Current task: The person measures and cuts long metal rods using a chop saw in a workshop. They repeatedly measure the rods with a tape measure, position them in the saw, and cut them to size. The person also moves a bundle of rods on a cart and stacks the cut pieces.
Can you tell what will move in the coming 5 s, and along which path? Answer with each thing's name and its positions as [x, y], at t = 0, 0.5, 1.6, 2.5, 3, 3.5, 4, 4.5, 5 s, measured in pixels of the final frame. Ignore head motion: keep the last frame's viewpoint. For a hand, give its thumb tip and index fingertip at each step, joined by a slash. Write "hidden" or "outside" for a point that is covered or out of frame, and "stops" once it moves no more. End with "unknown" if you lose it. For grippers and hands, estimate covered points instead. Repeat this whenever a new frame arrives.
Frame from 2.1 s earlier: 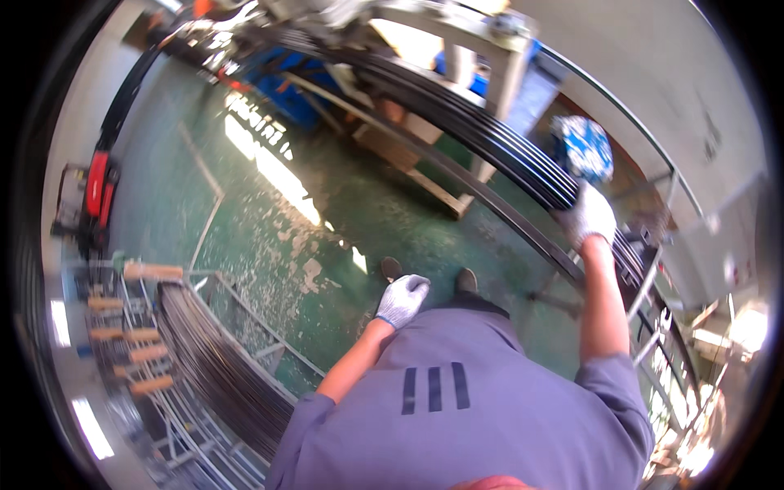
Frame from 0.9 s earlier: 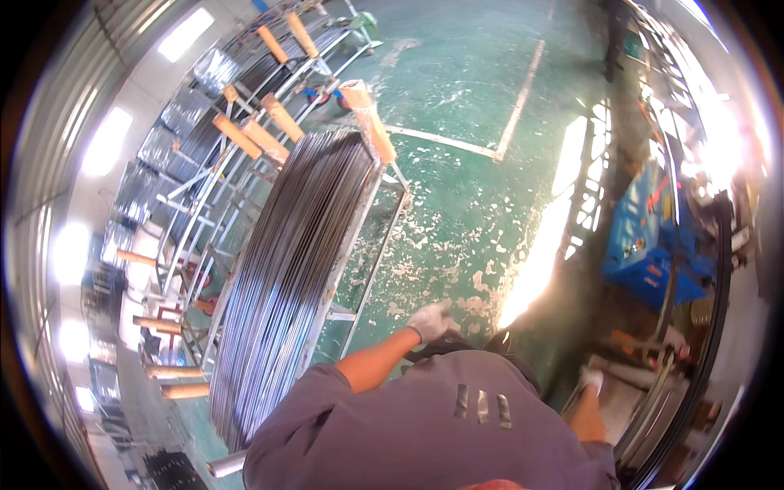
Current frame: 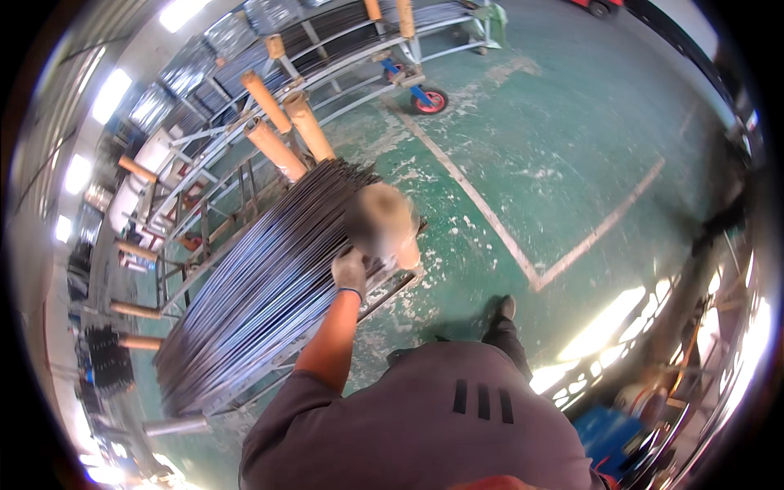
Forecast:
cart loaded with metal rods: [263, 288] [287, 220] [266, 191] [255, 171] [270, 174] [273, 176] [263, 179] [249, 202] [251, 194]
left hand: [362, 240]/[369, 245] [373, 197]/[368, 200] [356, 228]/[366, 230] [345, 226]/[355, 235] [352, 248]/[360, 264] [367, 256]/[375, 278] [370, 246]/[372, 245] [357, 235]/[342, 235] [344, 252]/[333, 251]
right hand: [527, 398]/[524, 400] [544, 152]/[546, 153] [290, 123]/[282, 119] [275, 129]/[271, 126] [277, 134]/[272, 133] [286, 133]/[280, 137] [277, 134]/[275, 134] [274, 127]/[273, 125] [270, 135]/[266, 133]

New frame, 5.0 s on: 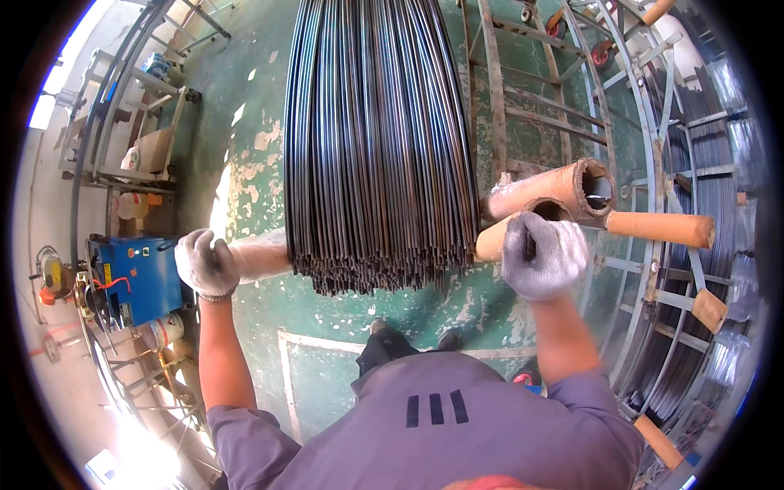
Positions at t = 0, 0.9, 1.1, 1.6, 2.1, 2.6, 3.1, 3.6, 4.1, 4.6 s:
cart loaded with metal rods: [377, 122] [327, 50] [327, 39] outside outside outside outside outside outside outside
left hand: [216, 240]/[213, 231] [203, 170]/[203, 176] [210, 145]/[209, 152] [227, 80]/[224, 87] [247, 24]/[243, 28] outside outside outside outside outside
right hand: [522, 220]/[525, 216] [489, 128]/[490, 130] [490, 95]/[489, 95] [473, 15]/[477, 22] outside outside outside outside outside outside

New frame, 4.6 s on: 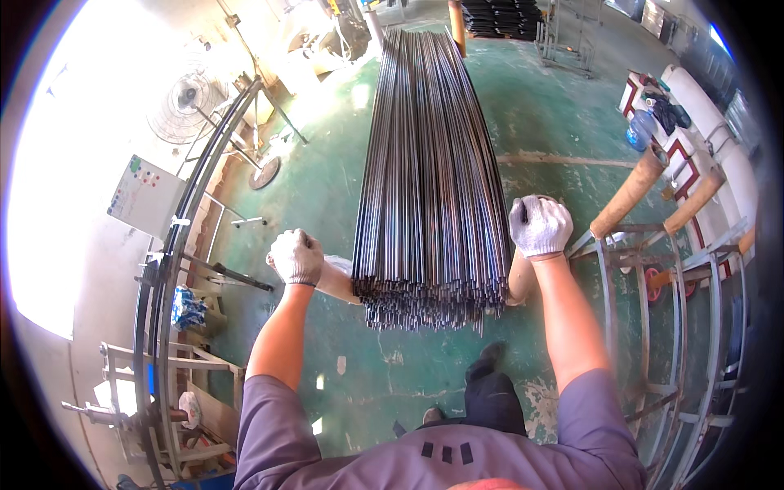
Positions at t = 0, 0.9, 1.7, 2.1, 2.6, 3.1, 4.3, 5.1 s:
cart loaded with metal rods: [426, 159] [456, 66] [481, 39] [490, 34] [517, 13] [513, 25] [431, 83] [431, 83]
left hand: [309, 239]/[304, 242] [364, 125]/[361, 127] [401, 81]/[397, 82] [415, 71]/[411, 72] [511, 41]/[509, 42] [526, 45]/[523, 45] [534, 35]/[533, 37] [489, 30]/[488, 31]
right hand: [523, 199]/[528, 206] [518, 81]/[523, 86] [522, 40]/[526, 45] [527, 37]/[530, 39] [540, 42]/[541, 41] [578, 68]/[576, 66] [549, 41]/[550, 43] [476, 32]/[475, 34]

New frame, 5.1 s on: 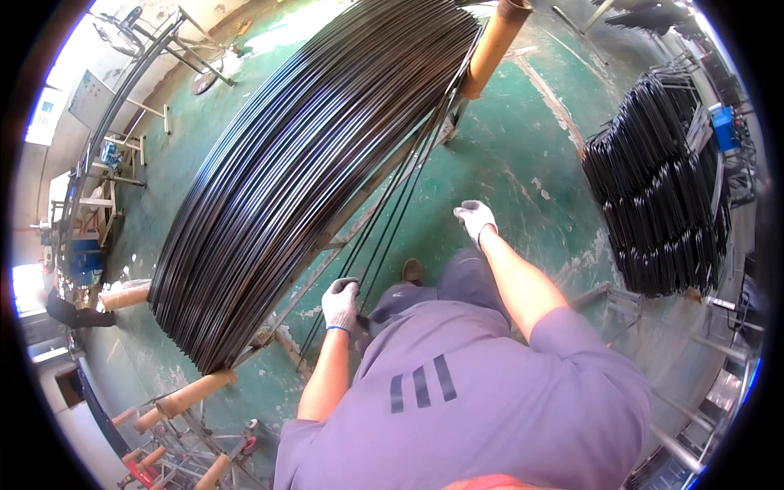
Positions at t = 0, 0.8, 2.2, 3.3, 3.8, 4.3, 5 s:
few loose metal rods: [392, 202] [416, 205] [361, 187] [353, 182] [340, 155] [360, 150] hidden
left hand: [354, 284]/[357, 281] [424, 241]/[423, 246] [364, 112]/[368, 108] [410, 53]/[418, 54] [375, 68]/[376, 71] [325, 141]/[332, 137] [462, 21]/[461, 21]
right hand: [453, 212]/[460, 206] [444, 122]/[441, 130] [469, 6]/[462, 8] outside outside [412, 56]/[412, 66] [547, 101]/[546, 104]

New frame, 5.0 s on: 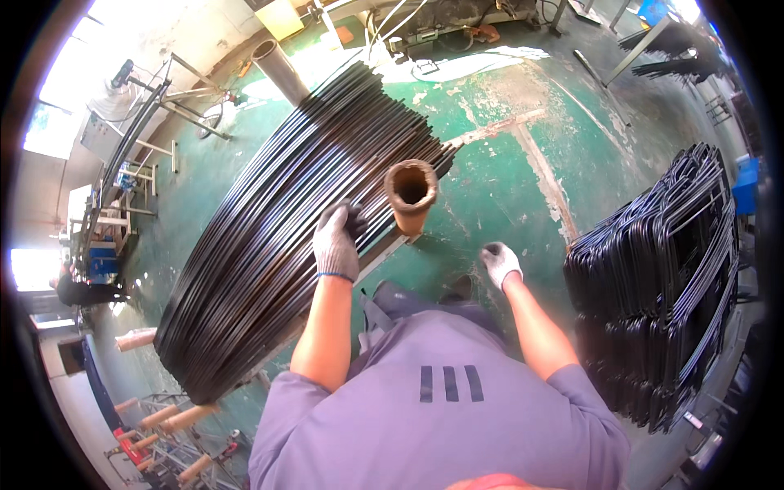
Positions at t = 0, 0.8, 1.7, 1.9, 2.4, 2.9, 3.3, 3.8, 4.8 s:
cart loaded with metal rods: [288, 227] [288, 227] [295, 130] [295, 124] [289, 131] outside stops
pair of long metal rods: hidden hidden hidden hidden [288, 179] [310, 153] [341, 143] [469, 43] outside
left hand: [341, 208]/[345, 201] [385, 181]/[380, 177] [372, 217]/[366, 212] [371, 222]/[366, 221] [368, 223]/[365, 224] [368, 186]/[362, 188] [397, 107]/[409, 92] [375, 11]/[385, 2] outside
right hand: [481, 252]/[485, 249] [418, 114]/[411, 103] [349, 90]/[356, 90] [365, 106]/[359, 98] [359, 96]/[361, 97] [421, 72]/[426, 71] [517, 58]/[521, 54] [588, 43]/[587, 44] outside

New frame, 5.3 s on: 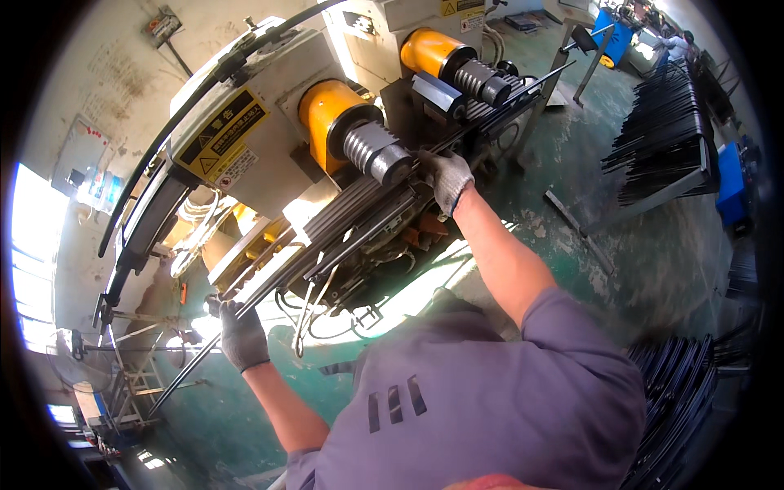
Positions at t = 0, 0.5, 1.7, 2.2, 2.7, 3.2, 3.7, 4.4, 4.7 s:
pair of long metal rods: [361, 211] [375, 203] [391, 192] [379, 211] [377, 200] stops
left hand: [244, 307]/[232, 303] [268, 288]/[259, 285] [267, 293]/[258, 291] [271, 293]/[268, 293] [273, 335]/[283, 328] [313, 361]/[320, 358] [346, 340]/[352, 339] [344, 340]/[348, 340] [354, 335]/[357, 336]
right hand: [422, 151]/[418, 147] [415, 149]/[412, 156] [435, 142]/[433, 156] [414, 156]/[418, 164] [417, 150]/[422, 157] [432, 152]/[430, 161] [501, 266]/[512, 272] [484, 275]/[490, 278] [482, 260]/[487, 265]

